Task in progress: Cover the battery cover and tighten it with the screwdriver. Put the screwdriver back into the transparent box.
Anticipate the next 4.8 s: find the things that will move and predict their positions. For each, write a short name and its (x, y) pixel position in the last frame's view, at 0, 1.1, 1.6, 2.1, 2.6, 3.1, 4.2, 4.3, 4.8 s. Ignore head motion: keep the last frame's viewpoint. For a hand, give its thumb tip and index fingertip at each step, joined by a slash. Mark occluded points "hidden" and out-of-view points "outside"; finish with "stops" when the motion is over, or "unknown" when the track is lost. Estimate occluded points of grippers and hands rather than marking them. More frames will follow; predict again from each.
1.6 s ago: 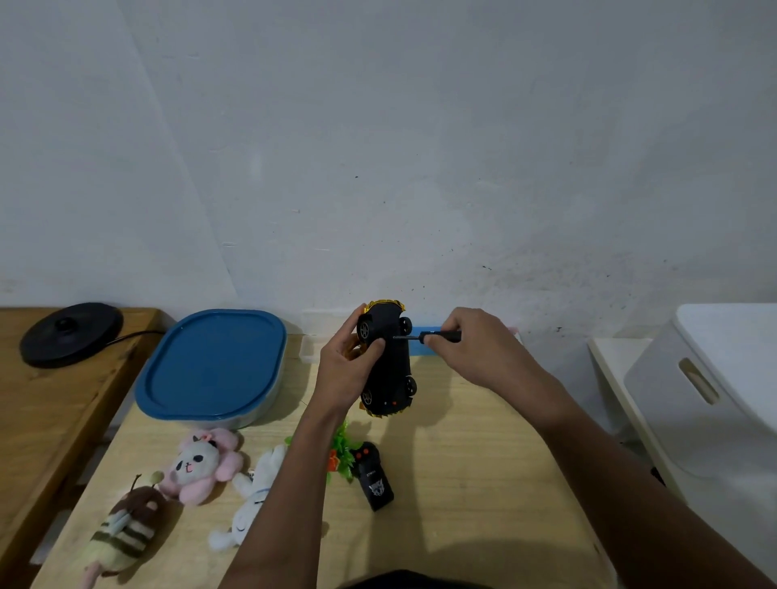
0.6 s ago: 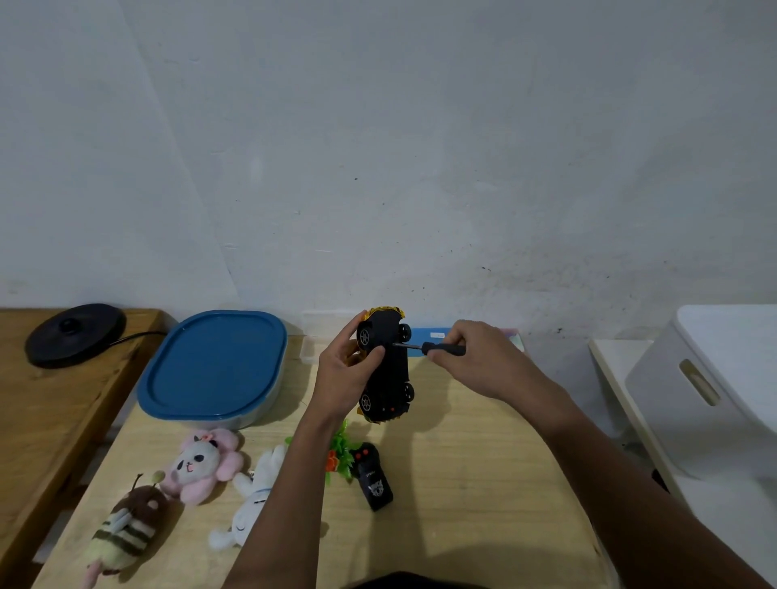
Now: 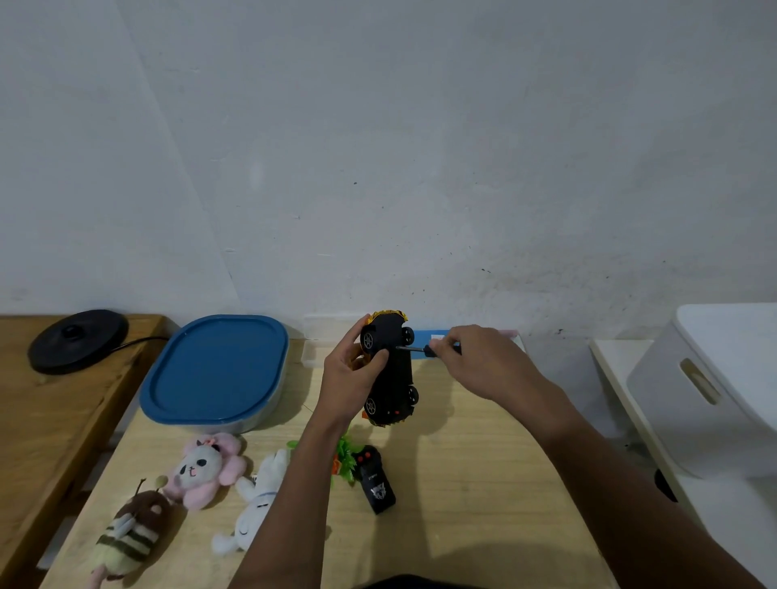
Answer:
gold toy car: (388, 368) (386, 363) (387, 361) (390, 364) (394, 368) (389, 369) (427, 413) (430, 418) (444, 434)
black-handled screwdriver: (430, 350) (429, 347) (432, 350) (433, 353) (436, 359) (436, 358) (471, 393) (473, 397) (484, 403)
left hand: (385, 351)/(371, 312) (385, 347)/(369, 308) (388, 345)/(375, 305) (390, 350)/(376, 309) (396, 353)/(383, 313) (386, 353)/(373, 317) (430, 386)/(404, 363) (434, 396)/(410, 372) (459, 417)/(425, 396)
right hand: (429, 340)/(443, 350) (423, 348)/(440, 349) (423, 353)/(443, 352) (426, 357)/(440, 355) (420, 363)/(437, 359) (422, 354)/(432, 383) (436, 418)/(448, 413) (443, 424)/(453, 418) (467, 421)/(476, 420)

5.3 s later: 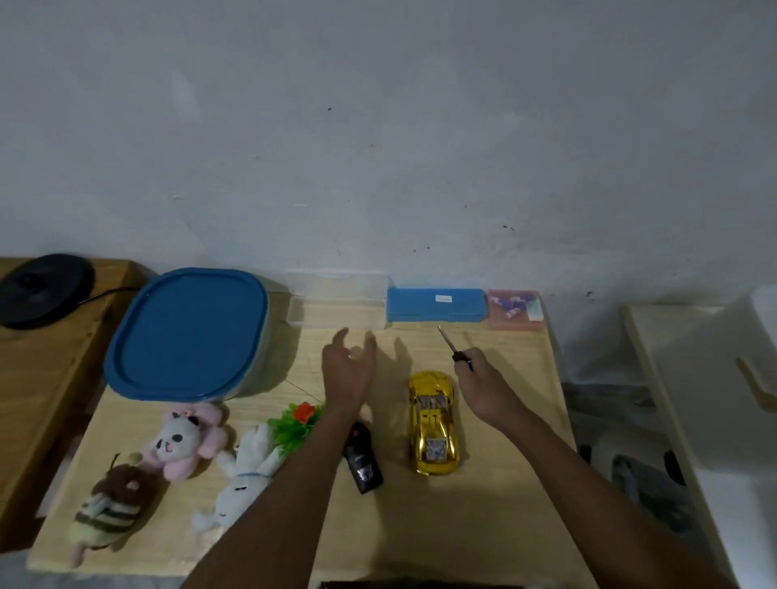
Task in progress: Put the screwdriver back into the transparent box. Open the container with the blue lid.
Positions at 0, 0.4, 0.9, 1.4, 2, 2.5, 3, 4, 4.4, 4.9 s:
black-handled screwdriver: (456, 352) (359, 315) (329, 313) hidden hidden (342, 308) (342, 308) (342, 308) hidden hidden
blue container lid: (188, 334) (188, 334) (188, 334) (188, 334) (188, 334) (188, 334) (188, 334) (200, 330) (171, 315) (157, 292)
left hand: (372, 334)/(347, 328) (287, 309)/(299, 326) (290, 319)/(301, 322) (286, 319)/(309, 326) (293, 304)/(305, 309) (314, 298)/(306, 306) (114, 343)/(81, 351) (124, 348)/(130, 345) (99, 349)/(131, 344) (122, 351)/(151, 356)
right hand: (455, 357)/(451, 364) (365, 317)/(364, 316) (344, 306)/(338, 289) (338, 310)/(338, 300) (356, 314)/(338, 293) (345, 299)/(344, 284) (256, 369)/(252, 350) (238, 390)/(205, 352) (194, 368)/(177, 332) (183, 319)/(155, 302)

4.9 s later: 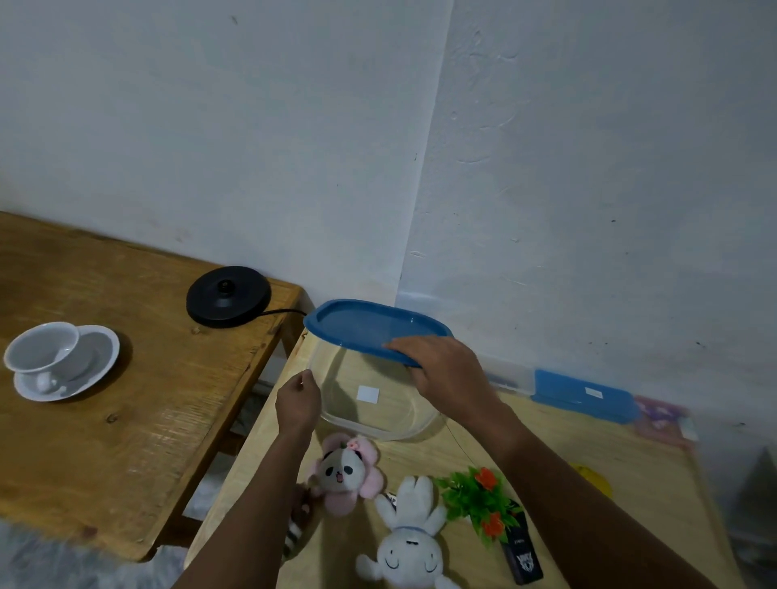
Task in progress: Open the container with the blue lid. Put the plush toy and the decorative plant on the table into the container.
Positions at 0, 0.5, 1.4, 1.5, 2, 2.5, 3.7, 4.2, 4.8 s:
blue container lid: (378, 332) (482, 367) (516, 420) stops
striped bee plush: (299, 520) (299, 520) (299, 520) (299, 520) (294, 510) (290, 500) stops
white bunny plush: (409, 546) (409, 546) (409, 546) (409, 546) (390, 532) (393, 522) (449, 517) (459, 521) (489, 568)
left hand: (307, 373)/(322, 384) (310, 376)/(304, 372) (326, 382)/(298, 373) (332, 389)/(306, 378) (349, 508)/(295, 447) (358, 489)/(319, 446) (340, 478)/(327, 461) stops
right hand: (410, 364)/(390, 343) (511, 423)/(502, 391) (516, 495)/(517, 434) (514, 467)/(516, 427) (366, 560)/(395, 485) (372, 560)/(386, 495) (431, 510)/(480, 472) (438, 509)/(484, 477) (485, 524)/(505, 503)

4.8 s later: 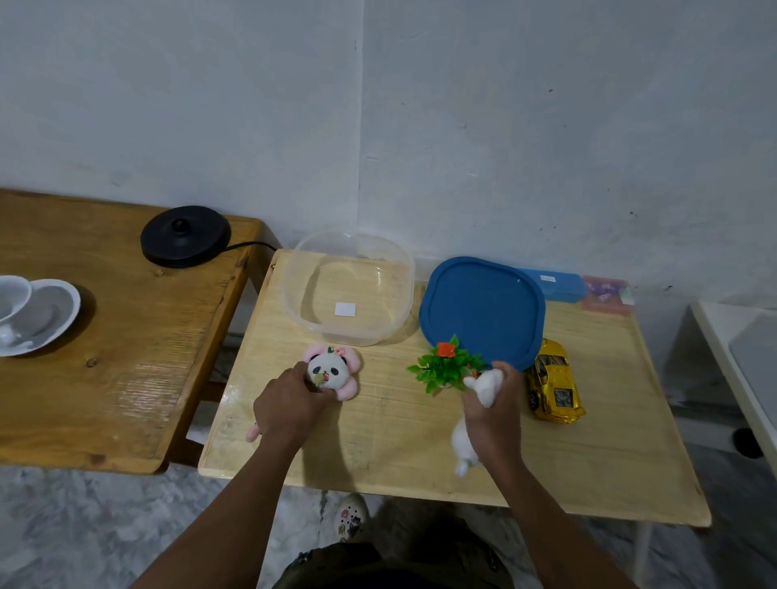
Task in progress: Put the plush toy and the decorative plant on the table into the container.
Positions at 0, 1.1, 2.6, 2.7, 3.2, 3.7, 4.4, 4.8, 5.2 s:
striped bee plush: (289, 404) (314, 404) (303, 347) (310, 314) (329, 306) (379, 303) stops
pink flower plush: (330, 372) (346, 361) (322, 280) (327, 246) (338, 264) stops
white bunny plush: (472, 425) (441, 424) (419, 383) (415, 353) (376, 294) (364, 317) (367, 299) (314, 286) (315, 295)
small decorative plant with orange flowers: (446, 367) (406, 350) (401, 296) (397, 264) (361, 221) (367, 253) stops
left hand: (333, 383)/(318, 369) (354, 381)/(341, 375) (327, 306)/(322, 308) (336, 267)/(327, 273) (332, 254)/(323, 266) (289, 272)/(292, 270) (292, 272)/(294, 266) (289, 260)/(299, 269) (292, 265)/(300, 274)
right hand: (466, 389)/(481, 371) (391, 383)/(413, 356) (382, 323)/(399, 321) (378, 289)/(395, 294) (347, 238)/(363, 253) (363, 265)/(381, 269) (343, 288)/(384, 277) (291, 270)/(326, 258) (301, 284)/(325, 277)

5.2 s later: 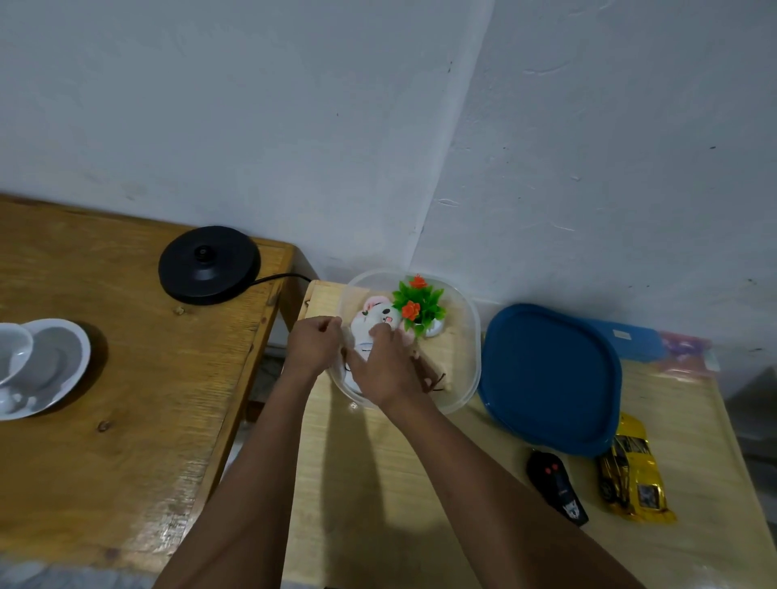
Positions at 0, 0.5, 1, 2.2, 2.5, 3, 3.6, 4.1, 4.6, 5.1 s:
white bunny plush: (362, 355) (371, 363) (379, 373) stops
small decorative plant with orange flowers: (418, 305) (418, 305) (418, 305) (418, 305) (435, 303) (425, 328) (419, 338) stops
black remote control: (556, 487) (556, 487) (556, 487) (544, 390) (521, 363) (461, 299) (424, 301) (432, 293) (424, 298) (427, 302)
left hand: (335, 316)/(343, 324) (334, 317)/(343, 328) (333, 322)/(333, 307) (406, 309)/(393, 290) (448, 317)/(432, 282) (424, 339)/(416, 315) (369, 295)/(361, 272) (345, 298)/(337, 311) (345, 313)/(339, 320) (344, 318)/(338, 316)
right hand: (348, 344)/(372, 331) (372, 372)/(373, 350) (511, 411)/(533, 388) (522, 373)/(546, 347) (495, 341)/(523, 316) (455, 301)/(454, 276) (429, 301)/(416, 298) (426, 299)/(442, 287) (433, 296)/(433, 290) (444, 296)/(435, 291)

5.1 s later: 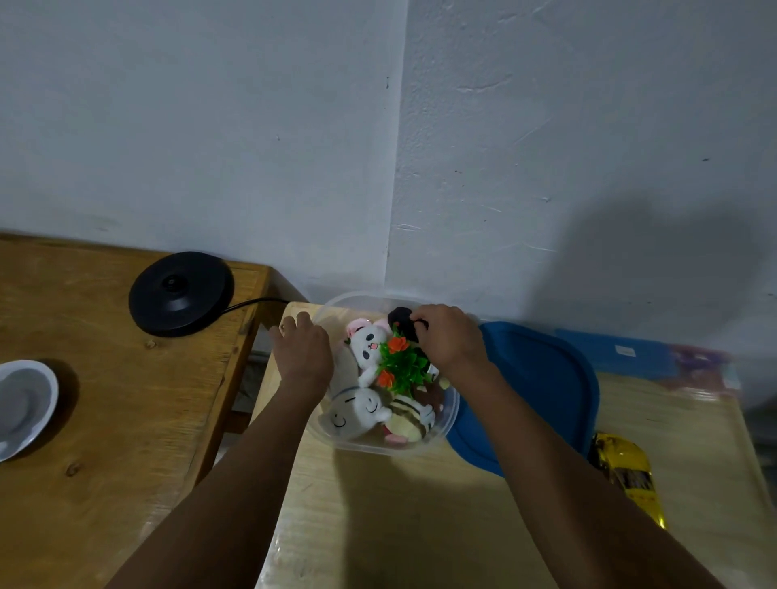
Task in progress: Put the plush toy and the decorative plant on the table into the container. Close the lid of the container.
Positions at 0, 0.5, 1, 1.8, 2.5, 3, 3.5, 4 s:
blue container lid: (524, 397) (517, 402) (544, 390) (393, 390) (390, 384) (386, 390) (394, 389) (392, 378)
left hand: (318, 344)/(314, 341) (310, 337)/(304, 325) (311, 333)/(304, 322) (321, 339)/(304, 331) (323, 348)/(315, 329) (325, 359)/(319, 325) (329, 353)/(320, 335) (327, 348)/(320, 331)
right hand: (421, 319)/(413, 313) (554, 367)/(572, 342) (577, 324)/(577, 307) (441, 321)/(442, 311) (428, 314)/(442, 323) (435, 357)/(461, 329) (463, 361)/(472, 340) (460, 348)/(461, 329)

